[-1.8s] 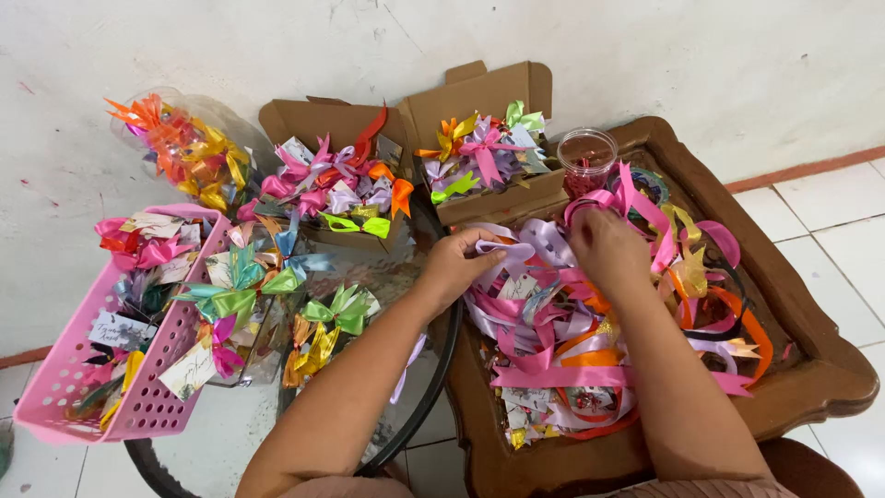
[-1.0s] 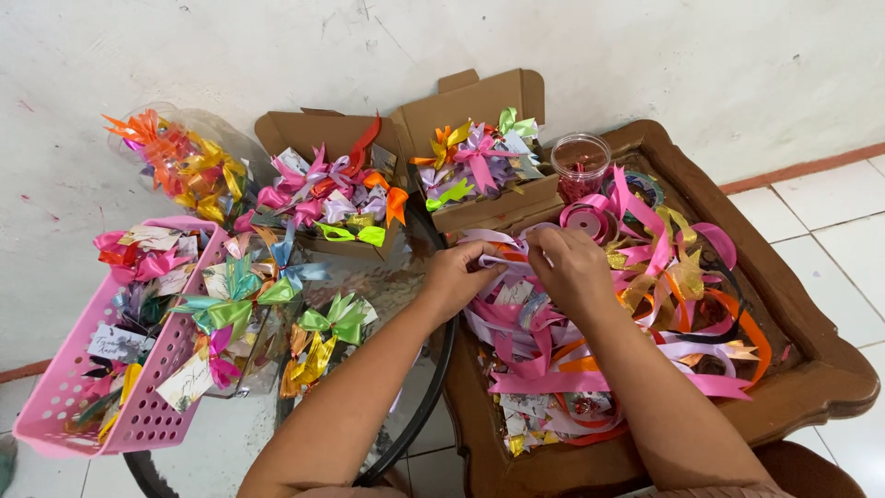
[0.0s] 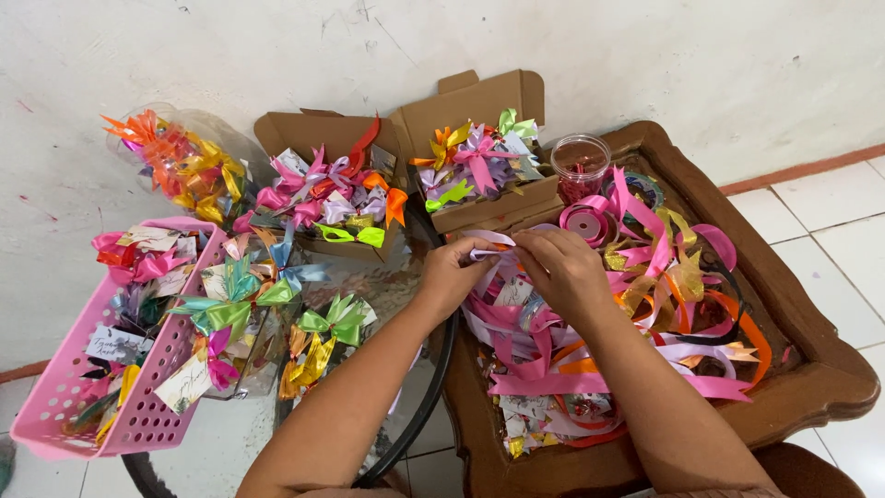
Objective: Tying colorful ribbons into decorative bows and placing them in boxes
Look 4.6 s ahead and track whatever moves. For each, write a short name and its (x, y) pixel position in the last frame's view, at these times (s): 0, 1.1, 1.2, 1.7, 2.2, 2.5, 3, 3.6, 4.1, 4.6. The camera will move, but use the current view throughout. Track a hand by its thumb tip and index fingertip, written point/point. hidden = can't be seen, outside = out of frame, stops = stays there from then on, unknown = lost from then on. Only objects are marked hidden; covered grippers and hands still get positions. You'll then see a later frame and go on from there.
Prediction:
lavender ribbon bow: (498, 253) (482, 244) (481, 244) (481, 243) (482, 242) (483, 244) stops
left hand: (496, 262)/(496, 252) (480, 252)/(482, 238) (479, 250)/(480, 237) (481, 248)/(486, 237) (485, 248)/(487, 237) (486, 250)/(486, 240) (492, 260)/(493, 247) (495, 256)/(492, 252) stops
right hand: (518, 244)/(516, 238) (494, 269)/(498, 268) (486, 272)/(485, 275) (483, 268)/(485, 269) (486, 263)/(491, 265) (520, 246)/(509, 262) (494, 260)/(498, 252) (498, 253)/(500, 261) (500, 249)/(499, 261) (502, 244)/(498, 262)

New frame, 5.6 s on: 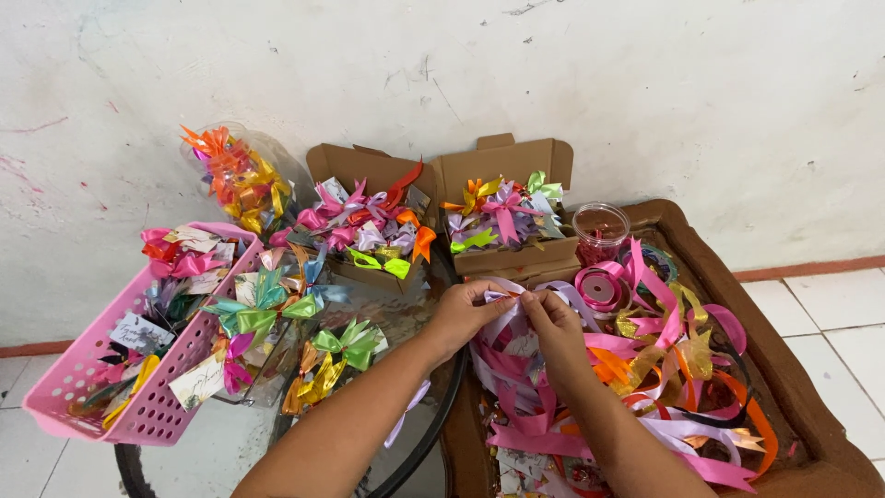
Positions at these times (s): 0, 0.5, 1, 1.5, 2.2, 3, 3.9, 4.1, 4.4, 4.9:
lavender ribbon bow: (507, 297) (506, 295) (508, 300) (507, 300) (500, 295) (501, 296) (514, 322) (513, 325) (509, 323) (513, 317)
red twist tie: (514, 295) hidden hidden hidden (504, 295) (500, 291) hidden hidden hidden (513, 317)
left hand: (516, 304)/(513, 303) (509, 298)/(508, 297) (516, 309)/(512, 305) (509, 303)/(506, 299) (498, 298)/(497, 293) (501, 292)/(497, 285) (515, 330)/(512, 320) (518, 333)/(513, 320) (520, 334)/(517, 320) (515, 322)/(517, 311)
right hand: (526, 295)/(521, 311) (512, 305)/(513, 304) (518, 300)/(518, 305) (521, 302)/(520, 311) (511, 311)/(511, 319) (501, 312)/(504, 316) (538, 322)/(521, 315) (544, 318)/(520, 320) (541, 313)/(525, 319) (530, 304)/(525, 297)

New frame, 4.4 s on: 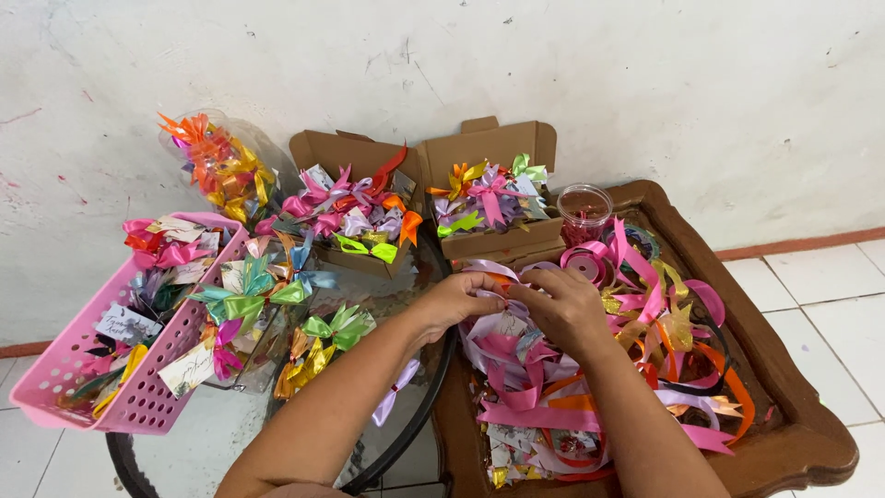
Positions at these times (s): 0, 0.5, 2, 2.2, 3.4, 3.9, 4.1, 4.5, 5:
lavender ribbon bow: (498, 297) (501, 291) (498, 286) (498, 289) (493, 285) stops
left hand: (509, 307)/(506, 294) (504, 296)/(505, 286) (507, 298)/(504, 288) (498, 300)/(499, 288) (507, 294)/(504, 284) stops
right hand: (528, 285)/(512, 292) (518, 278)/(513, 271) (500, 288)/(505, 279) (498, 289)/(504, 280) (502, 288)/(504, 287) (501, 281)/(503, 280) (499, 282)/(502, 281) (504, 284)/(506, 284) (502, 289)/(505, 283)

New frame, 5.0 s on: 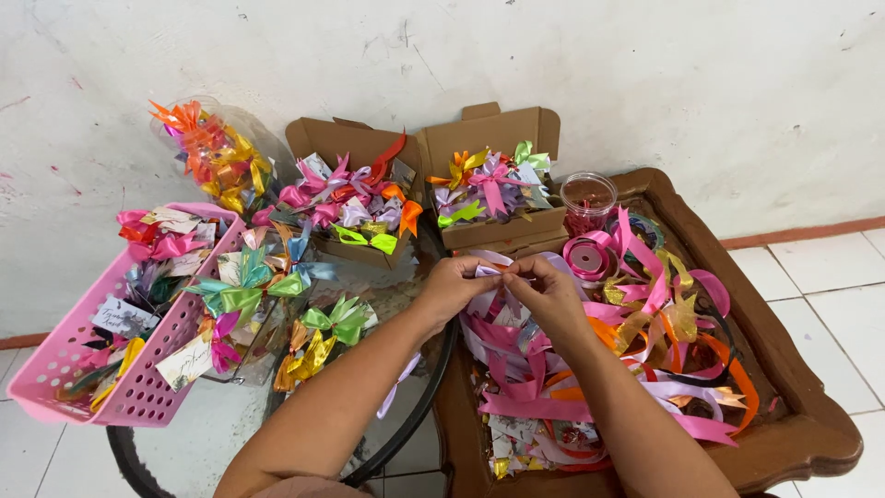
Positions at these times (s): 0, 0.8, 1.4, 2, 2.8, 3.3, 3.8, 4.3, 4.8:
lavender ribbon bow: (495, 271) (497, 270) (499, 269) (498, 268) (497, 272) (496, 266) (503, 265) (517, 261) (400, 190)
left hand: (504, 284)/(505, 275) (505, 278)/(504, 269) (504, 276)/(503, 267) (504, 271)/(503, 261) (504, 281)/(504, 275) (491, 259)/(496, 254) (478, 249)/(488, 240) (484, 266)/(492, 256) (485, 269)/(486, 278)
right hand: (503, 283)/(506, 276) (503, 279)/(505, 268) (510, 270)/(510, 264) (505, 276)/(506, 261) (501, 273)/(500, 268) (509, 267)/(512, 254) (516, 264)/(516, 263) (524, 256)/(528, 253) (392, 186)/(405, 177)

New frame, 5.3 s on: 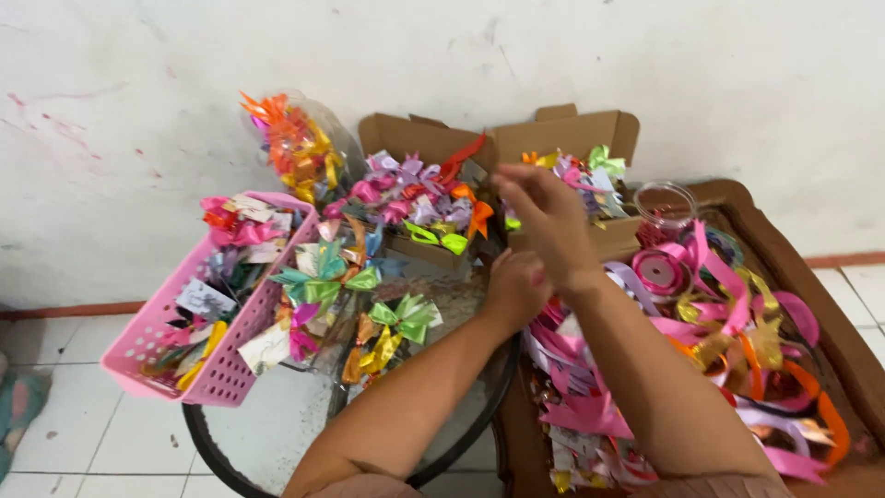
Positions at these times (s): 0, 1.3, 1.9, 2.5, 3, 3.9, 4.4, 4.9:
pink ribbon strip: hidden (573, 282) (571, 272) (609, 212) (586, 266) stops
left hand: (547, 278)/(543, 280) (592, 281)/(598, 255) (544, 248)/(549, 251) (545, 243)/(552, 248) (572, 275)/(563, 269) (578, 285)/(570, 280) (569, 282)/(568, 273) (562, 281)/(566, 269)
right hand: (502, 189)/(502, 169) (579, 305)/(581, 307) (605, 282)/(600, 289) (661, 254)/(651, 249) (602, 280)/(602, 271) (581, 284)/(584, 271) (577, 288)/(586, 277) (592, 289)/(593, 277)

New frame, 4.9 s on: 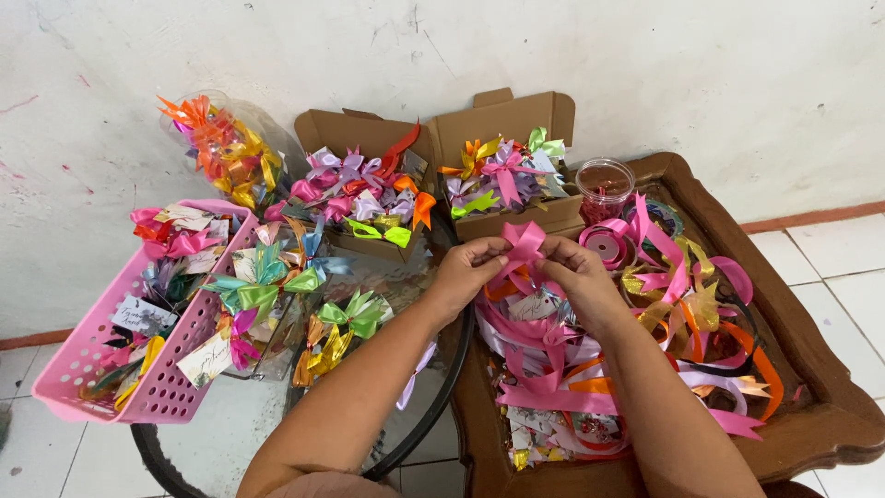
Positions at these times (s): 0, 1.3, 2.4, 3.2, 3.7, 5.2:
pink ribbon strip: (523, 248) (519, 242) (513, 247) (519, 250) (530, 265) (512, 274)
left hand: (507, 263)/(511, 250) (506, 265)/(517, 249) (511, 264)/(508, 257) (514, 270)/(510, 262) (520, 281)/(514, 271) (517, 282)/(516, 264)
right hand: (532, 268)/(531, 256) (528, 261)/(531, 242) (510, 273)/(517, 253) (522, 262)/(525, 256) (565, 233)/(543, 238) (523, 277)/(527, 269)

